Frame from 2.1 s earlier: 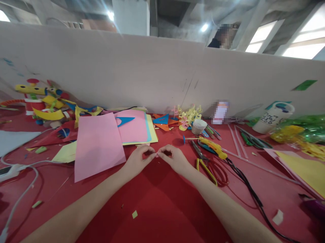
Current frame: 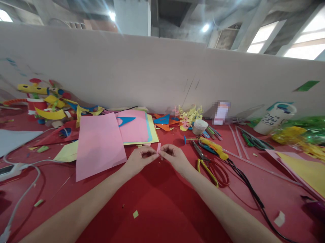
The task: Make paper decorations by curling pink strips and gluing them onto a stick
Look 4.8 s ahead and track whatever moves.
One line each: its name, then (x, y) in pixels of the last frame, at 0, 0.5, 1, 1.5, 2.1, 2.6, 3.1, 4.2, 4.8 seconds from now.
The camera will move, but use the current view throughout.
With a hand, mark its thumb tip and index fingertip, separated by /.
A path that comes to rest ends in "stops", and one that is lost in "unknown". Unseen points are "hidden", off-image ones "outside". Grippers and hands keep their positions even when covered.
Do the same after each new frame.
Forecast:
left hand: (158, 155)/(157, 157) (155, 154)/(157, 156) (153, 154)/(157, 146) (158, 154)/(158, 151) (154, 153)/(157, 152) (153, 154)/(158, 152) (153, 154)/(158, 152) (158, 151)/(157, 149) (157, 151)/(156, 149)

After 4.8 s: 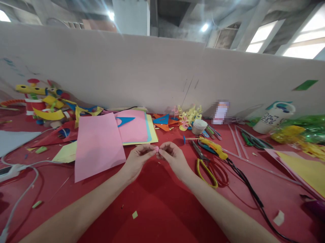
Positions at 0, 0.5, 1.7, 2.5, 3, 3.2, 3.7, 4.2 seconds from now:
right hand: (159, 150)/(162, 149) (159, 150)/(161, 150) (159, 152)/(159, 153) (158, 154)/(160, 156) (159, 155)/(159, 157) (160, 155)/(158, 156) (161, 153)/(159, 152) (161, 155)/(159, 155)

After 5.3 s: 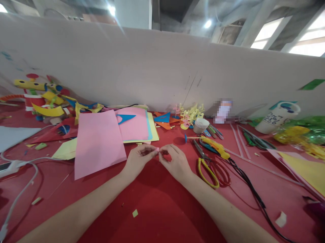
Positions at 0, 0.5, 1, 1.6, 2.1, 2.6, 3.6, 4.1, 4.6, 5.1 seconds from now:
left hand: (158, 152)/(157, 150) (157, 153)/(158, 150) (156, 149)/(156, 151) (157, 149)/(158, 149) (158, 152)/(158, 152) (158, 152)/(160, 152) (159, 153)/(163, 147) (161, 155)/(165, 150) (161, 154)/(164, 149) (160, 155)/(161, 149)

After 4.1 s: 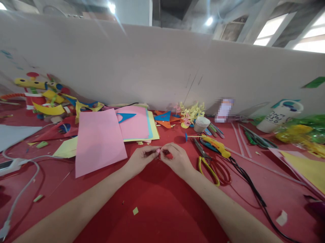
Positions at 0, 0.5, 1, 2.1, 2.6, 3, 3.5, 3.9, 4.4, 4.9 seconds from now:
left hand: (161, 153)/(165, 148) (161, 153)/(165, 147) (161, 154)/(161, 148) (159, 153)/(160, 150) (159, 153)/(160, 150) (159, 153)/(157, 149) (158, 151)/(159, 146) (157, 150)/(158, 148) stops

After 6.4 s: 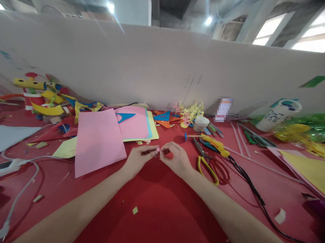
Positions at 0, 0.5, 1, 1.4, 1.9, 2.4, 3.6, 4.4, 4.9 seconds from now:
left hand: (158, 153)/(159, 147) (158, 152)/(159, 146) (160, 154)/(161, 149) (157, 151)/(156, 144) (158, 152)/(158, 149) (160, 154)/(161, 152) (157, 154)/(157, 153) stops

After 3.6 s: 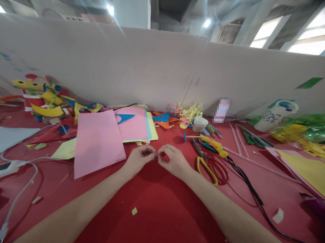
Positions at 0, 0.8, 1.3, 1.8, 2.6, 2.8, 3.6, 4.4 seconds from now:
pink paper strip: (157, 155) (157, 153) (158, 154) (157, 152) (154, 150) stops
wooden stick with blue disc base: (189, 138) (189, 138) (189, 138) (189, 138) (189, 136) (187, 136) (167, 140) (167, 140)
left hand: (156, 154)/(156, 154) (156, 154)/(157, 152) (157, 154)/(157, 154) (158, 154)/(160, 149) (156, 151)/(156, 149) (156, 151)/(156, 150) (154, 148)/(155, 145) (156, 151)/(155, 148)
right hand: (160, 156)/(157, 157) (162, 154)/(160, 154) (162, 155)/(161, 156) (158, 152)/(160, 155) (180, 139)/(182, 138) (174, 142)/(175, 138) (167, 148)/(167, 149) (171, 146)/(170, 148)

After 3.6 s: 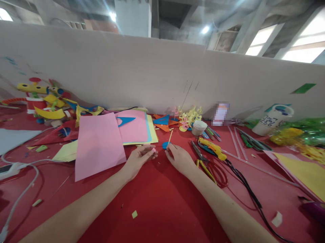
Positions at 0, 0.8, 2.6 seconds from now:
yellow-handled pliers: (203, 166) (203, 166) (255, 177)
right hand: (167, 151)/(167, 152) (171, 149)/(171, 151) (249, 175)/(254, 176)

